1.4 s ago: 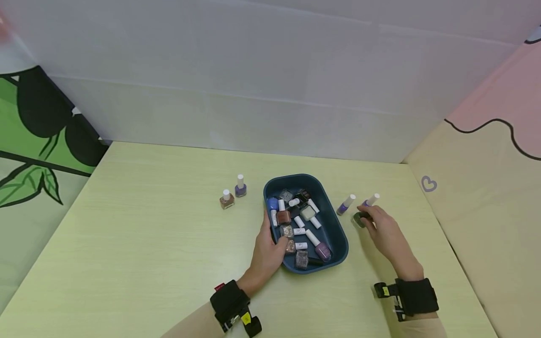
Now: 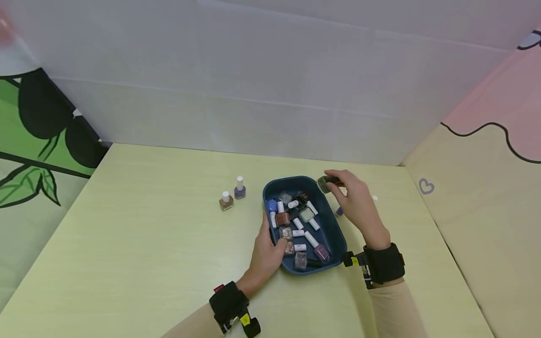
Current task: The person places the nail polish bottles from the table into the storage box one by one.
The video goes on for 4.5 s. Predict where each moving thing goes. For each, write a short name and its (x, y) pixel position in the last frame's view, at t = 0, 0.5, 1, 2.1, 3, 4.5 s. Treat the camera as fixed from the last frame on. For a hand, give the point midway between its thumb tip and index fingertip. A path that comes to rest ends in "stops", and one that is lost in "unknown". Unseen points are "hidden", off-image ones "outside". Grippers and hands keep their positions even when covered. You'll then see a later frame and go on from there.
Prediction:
green glitter nail polish bottle: (327, 183) (302, 195) (295, 215) (302, 221) stops
right hand: (319, 180) (292, 192) (285, 210) (296, 211) (299, 202) (316, 205)

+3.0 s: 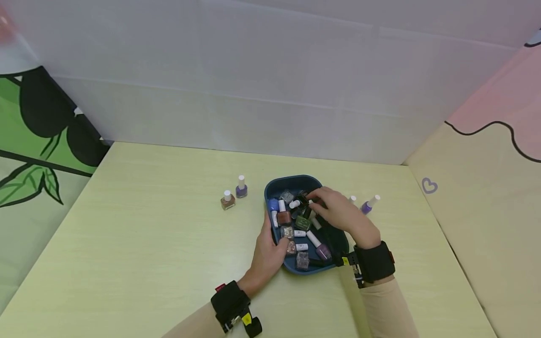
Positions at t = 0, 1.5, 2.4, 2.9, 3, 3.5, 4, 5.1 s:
left hand: (270, 218) (270, 218) (270, 218) (264, 213) (260, 208) (228, 187) (224, 194) (233, 194)
right hand: (301, 202) (317, 205) stops

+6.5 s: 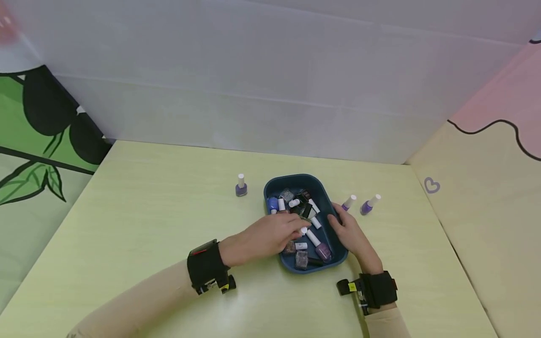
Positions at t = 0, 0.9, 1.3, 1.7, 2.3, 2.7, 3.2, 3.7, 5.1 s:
pink-brown glitter nail polish bottle: (299, 233) (304, 251) (302, 255) (301, 255) (300, 255) (297, 248) stops
left hand: (298, 230) (302, 251) (302, 257) (301, 256) (303, 255) (305, 249) (298, 215) (256, 175) (239, 180)

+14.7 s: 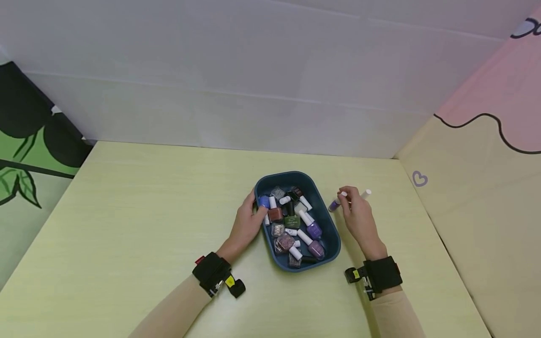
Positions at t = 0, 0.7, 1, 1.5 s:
purple nail polish bottle with white cap: (336, 203) (341, 185) (338, 174) (316, 170)
right hand: (331, 194) (338, 176) (335, 165) (314, 161)

